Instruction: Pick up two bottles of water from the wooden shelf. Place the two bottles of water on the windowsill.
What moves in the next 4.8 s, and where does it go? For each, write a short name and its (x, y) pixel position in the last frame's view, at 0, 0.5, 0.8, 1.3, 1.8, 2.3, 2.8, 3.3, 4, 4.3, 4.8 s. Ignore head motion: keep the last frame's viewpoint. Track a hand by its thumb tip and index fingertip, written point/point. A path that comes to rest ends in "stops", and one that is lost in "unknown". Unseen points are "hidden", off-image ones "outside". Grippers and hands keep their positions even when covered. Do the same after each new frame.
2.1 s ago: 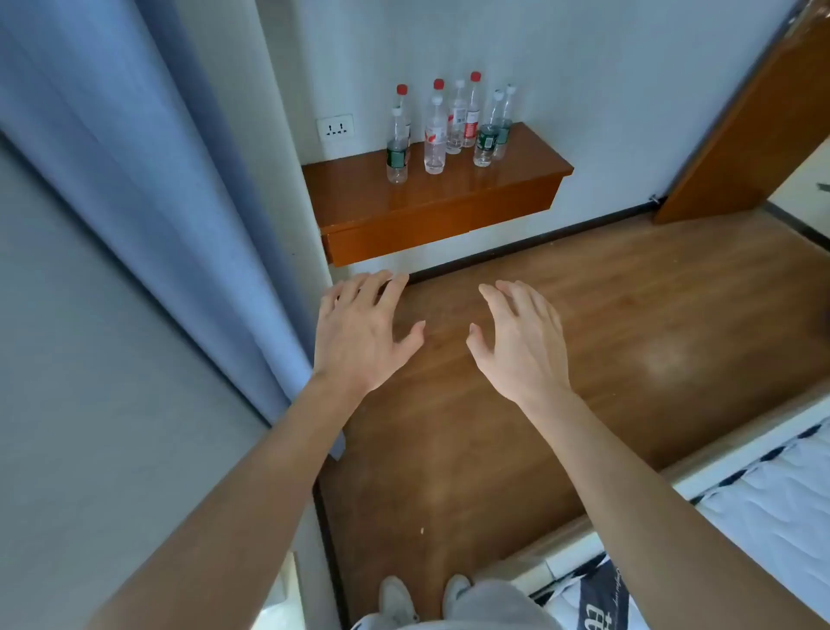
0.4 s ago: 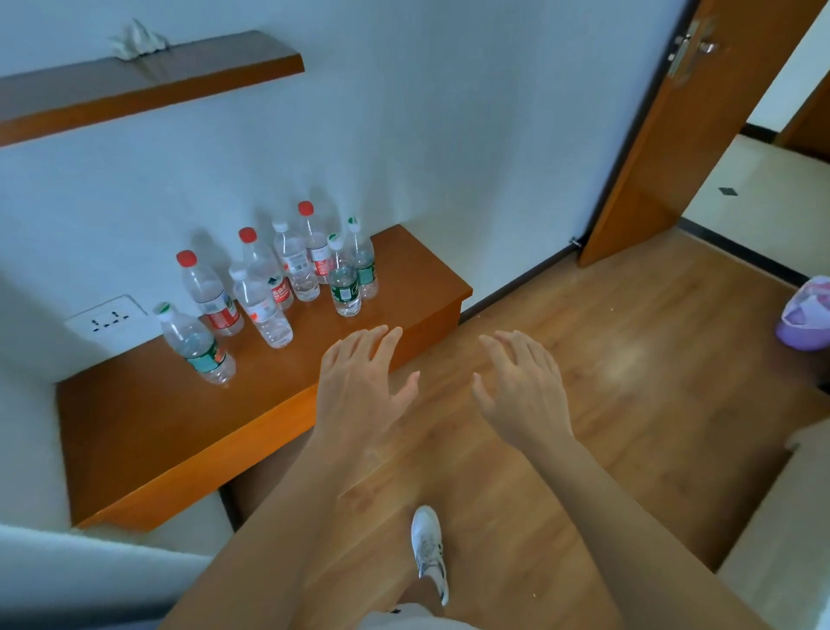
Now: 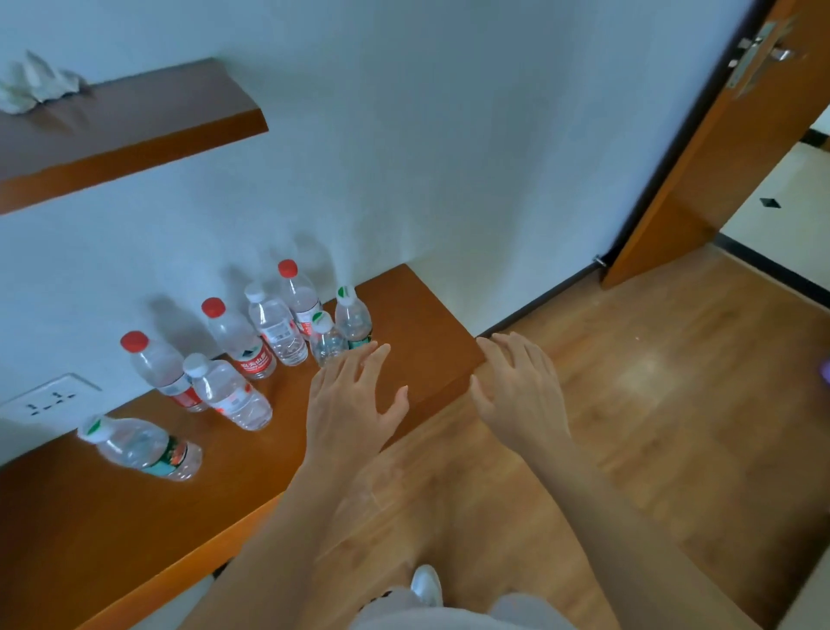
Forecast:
clear water bottle with green label and green-white cap: (328, 342) (328, 342) (328, 342) (326, 353) (322, 350) (310, 305) (307, 389) outside outside hidden hidden
clear water bottle with green label and green-white cap: (354, 321) (354, 321) (354, 321) (350, 325) (347, 318) (349, 277) (335, 312) (370, 520) outside hidden hidden
left hand: (404, 386)/(384, 348) (355, 356)/(325, 335) (346, 346)/(303, 345) (352, 347)/(308, 348) (347, 341)/(315, 341) (339, 285)/(303, 286) (336, 353)/(288, 375) (441, 611)/outside unknown
right hand: (476, 378)/(483, 348) (416, 310)/(411, 282) (389, 315)/(375, 290) (361, 338)/(342, 313) (347, 339)/(339, 314) (347, 302)/(330, 261) (343, 344)/(306, 297) (412, 557)/(348, 540) outside unknown

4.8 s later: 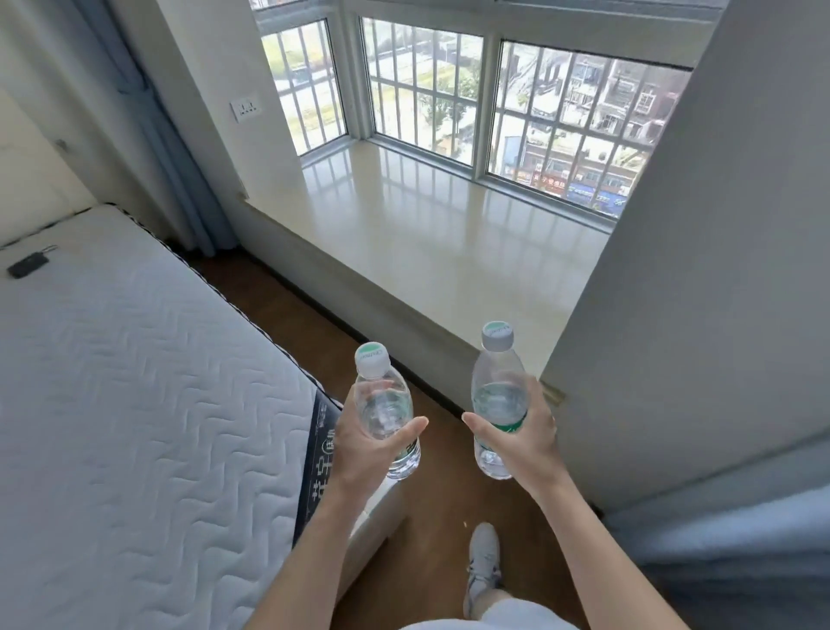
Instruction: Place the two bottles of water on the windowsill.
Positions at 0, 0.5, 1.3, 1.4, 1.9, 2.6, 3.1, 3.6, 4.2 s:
clear water bottle with green label and green-white cap: (386, 410) (397, 282) (258, 192) (242, 183) (194, 144) (227, 96) (279, 98) (313, 142) (325, 160)
clear water bottle with green label and green-white cap: (498, 400) (480, 265) (315, 179) (300, 170) (251, 142) (270, 98) (306, 101) (331, 147) (340, 164)
left hand: (424, 426)/(391, 391) (424, 294)/(394, 278) (285, 204)/(260, 192) (269, 193)/(244, 184) (217, 149)/(196, 150) (245, 104)/(235, 105) (287, 106)/(288, 106) (317, 149)/(320, 146) (327, 166)/(330, 164)
right hand: (463, 419)/(494, 384) (457, 285)/(474, 262) (303, 195)/(311, 179) (289, 183)/(297, 169) (239, 151)/(246, 139) (260, 108)/(271, 100) (296, 112)/(311, 106) (321, 156)/(331, 150) (330, 172)/(344, 169)

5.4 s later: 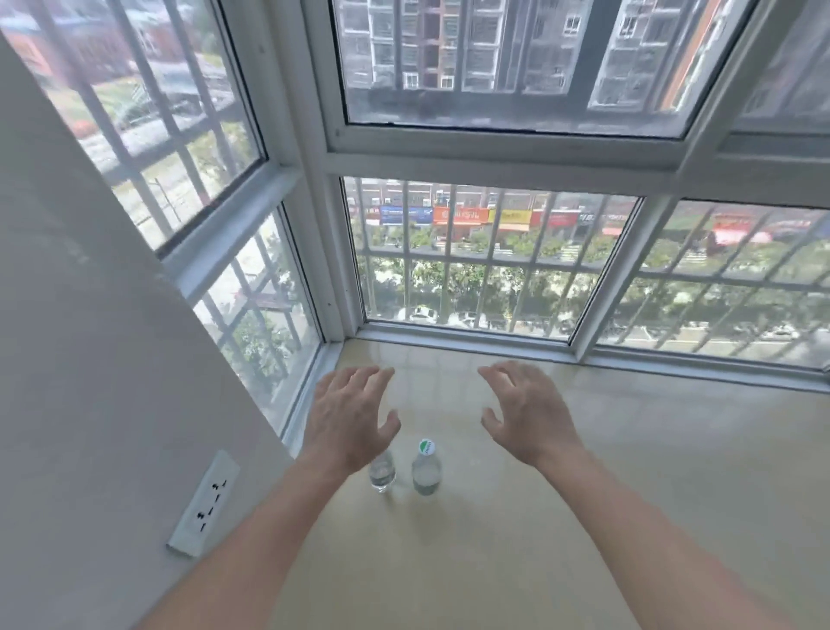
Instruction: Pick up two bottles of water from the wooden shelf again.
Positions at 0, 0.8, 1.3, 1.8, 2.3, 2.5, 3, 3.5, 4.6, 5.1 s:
left hand: (394, 410)/(385, 373) (687, 485)/(679, 417) outside unknown
right hand: (490, 418)/(488, 381) (727, 508)/(752, 463) outside unknown

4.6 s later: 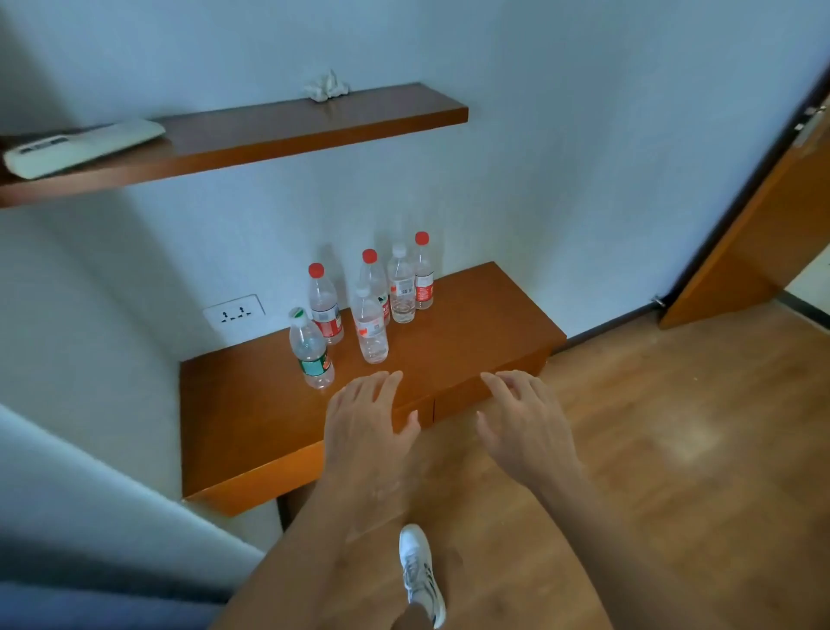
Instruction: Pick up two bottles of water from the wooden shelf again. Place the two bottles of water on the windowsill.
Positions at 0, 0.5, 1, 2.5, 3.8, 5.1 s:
water bottle with green and red label and green-white cap: (311, 351) (311, 351) (311, 351) (275, 300) outside hidden
water bottle with red-white label and plain white cap: (371, 327) (371, 327) (371, 327) (324, 277) outside hidden
left hand: (417, 408)/(398, 370) (371, 362)/(351, 342) (333, 366)/(300, 363) (306, 289)/(267, 284) outside unknown
right hand: (471, 415)/(484, 379) (413, 323)/(417, 302) (376, 332)/(385, 300) (303, 288)/(309, 256) outside unknown

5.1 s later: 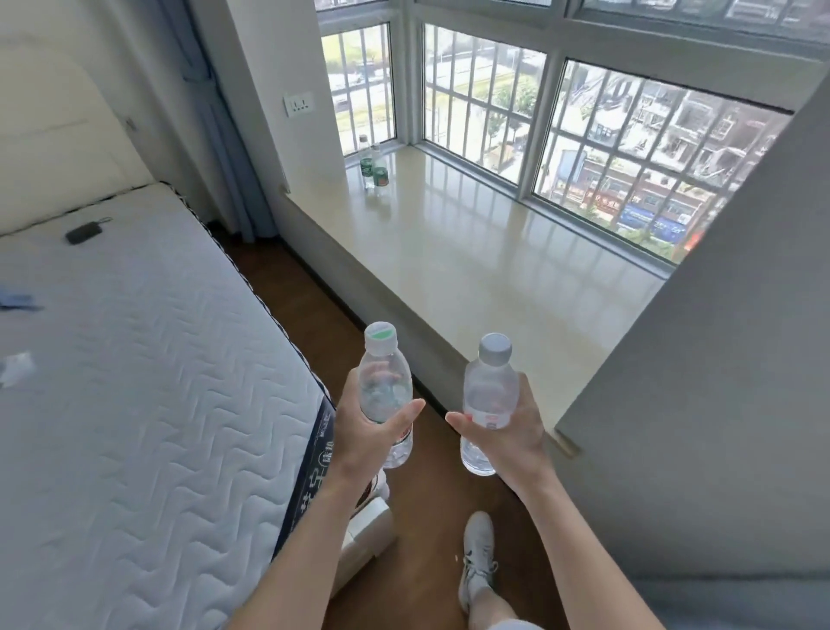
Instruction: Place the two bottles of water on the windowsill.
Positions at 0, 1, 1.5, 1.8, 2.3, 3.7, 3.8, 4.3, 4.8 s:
water bottle with green and red label and green-white cap: (386, 395) (359, 233) (269, 172) (259, 155) (272, 125) (348, 166) stops
water bottle with red-white label and plain white cap: (489, 404) (421, 228) (321, 166) (312, 156) (313, 130) (364, 174) stops
left hand: (423, 403)/(391, 371) (382, 235)/(359, 226) (290, 175)/(270, 164) (279, 161)/(260, 145) (288, 131)/(274, 121) (352, 176)/(353, 165) (352, 177)/(354, 167) (339, 178)/(341, 165) (322, 136)/(328, 125)
right hand: (446, 419)/(485, 387) (400, 246)/(414, 225) (304, 180)/(317, 165) (296, 168)/(308, 155) (300, 137)/(311, 131) (352, 180)/(366, 173) (352, 182)/(365, 172) (353, 184)/(369, 175) (365, 148)/(376, 141)

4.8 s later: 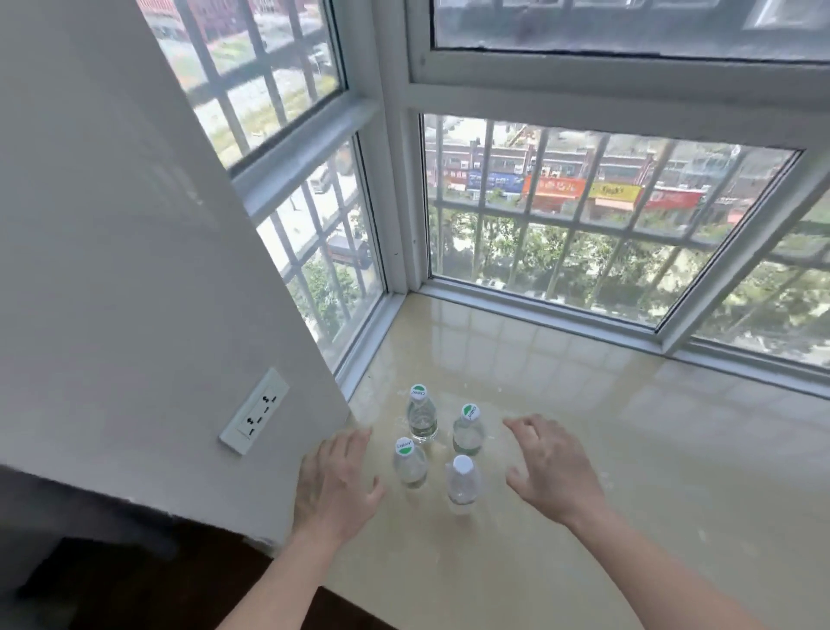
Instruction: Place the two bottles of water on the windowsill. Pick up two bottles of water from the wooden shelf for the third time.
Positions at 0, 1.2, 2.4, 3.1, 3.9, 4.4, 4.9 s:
left hand: (379, 492)/(367, 443) outside unknown
right hand: (510, 481)/(509, 436) outside unknown

